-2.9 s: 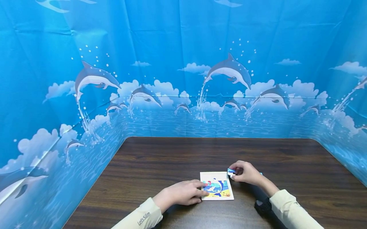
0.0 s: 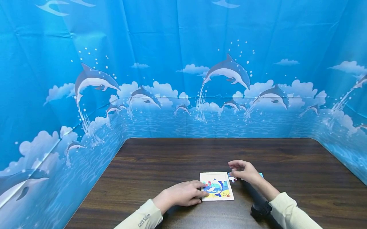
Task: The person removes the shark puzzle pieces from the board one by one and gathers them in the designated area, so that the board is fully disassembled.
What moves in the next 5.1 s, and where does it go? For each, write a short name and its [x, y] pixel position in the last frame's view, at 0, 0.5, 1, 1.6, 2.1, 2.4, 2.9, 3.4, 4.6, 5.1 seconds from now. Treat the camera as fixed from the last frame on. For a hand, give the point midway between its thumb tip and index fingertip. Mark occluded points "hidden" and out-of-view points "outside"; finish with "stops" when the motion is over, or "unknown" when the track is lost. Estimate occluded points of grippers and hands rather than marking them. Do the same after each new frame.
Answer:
right hand: [225, 169] [225, 169] [223, 172] [221, 177] [219, 181] [219, 183] [219, 185] [217, 186] stops

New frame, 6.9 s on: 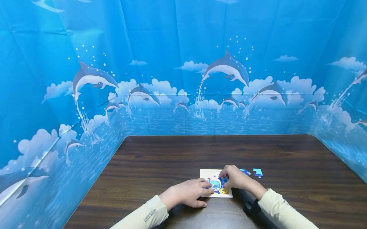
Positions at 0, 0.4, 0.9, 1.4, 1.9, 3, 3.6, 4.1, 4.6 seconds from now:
dark blue edge puzzle piece: [223, 181] [223, 181] [224, 181] [223, 181] [223, 181] [231, 179] [248, 184] [260, 188] [262, 188]
right hand: [217, 184] [217, 183] [217, 183] [218, 183] [218, 184] [225, 181] [246, 186] [259, 190] [260, 189]

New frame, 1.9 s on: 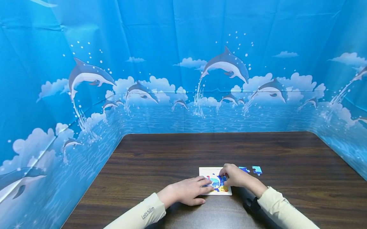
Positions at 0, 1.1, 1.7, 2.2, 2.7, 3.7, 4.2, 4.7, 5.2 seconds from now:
dark blue edge puzzle piece: [222, 179] [230, 177] [247, 182] [259, 186] stops
right hand: [217, 182] [224, 179] [245, 184] [258, 188] [259, 187] [252, 181] [244, 173] [225, 174] [211, 173]

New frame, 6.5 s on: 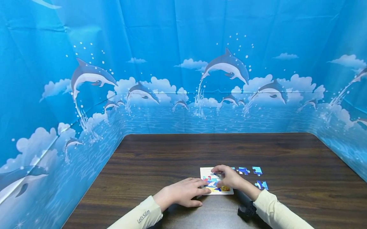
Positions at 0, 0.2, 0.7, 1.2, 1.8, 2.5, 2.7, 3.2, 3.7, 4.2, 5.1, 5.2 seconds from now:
turquoise and white center puzzle piece: [215, 181] [215, 180] [215, 180] [214, 180] [214, 180] [215, 179] [215, 179] [221, 177] [234, 180] [246, 183] [249, 186] [249, 186]
right hand: [209, 180] [209, 180] [208, 179] [208, 180] [208, 180] [209, 180] [209, 180] [216, 177] [229, 180] [241, 182] [243, 187] [243, 187]

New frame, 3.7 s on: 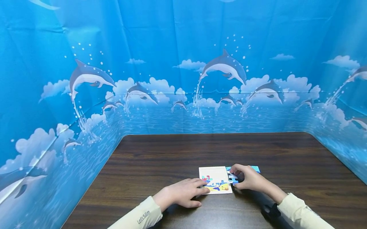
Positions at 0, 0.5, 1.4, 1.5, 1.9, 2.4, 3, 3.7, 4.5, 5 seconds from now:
turquoise and white center puzzle piece: [233, 179] [245, 182] stops
right hand: [228, 179] [239, 181] [241, 186] [241, 186] [240, 186] [230, 174] [217, 170] [207, 172] [203, 179] [203, 183]

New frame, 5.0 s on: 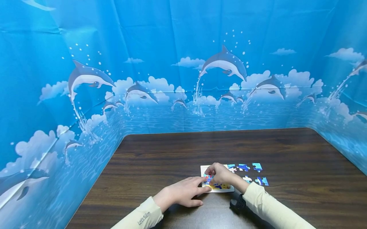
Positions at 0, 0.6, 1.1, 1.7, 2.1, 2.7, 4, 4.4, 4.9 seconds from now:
red and blue edge puzzle piece: [209, 178] [208, 178] [208, 178] [210, 174] [220, 173] [235, 179] [236, 181] stops
right hand: [204, 181] [203, 180] [204, 180] [205, 176] [216, 173] [230, 179] [231, 181] [230, 179] [229, 175]

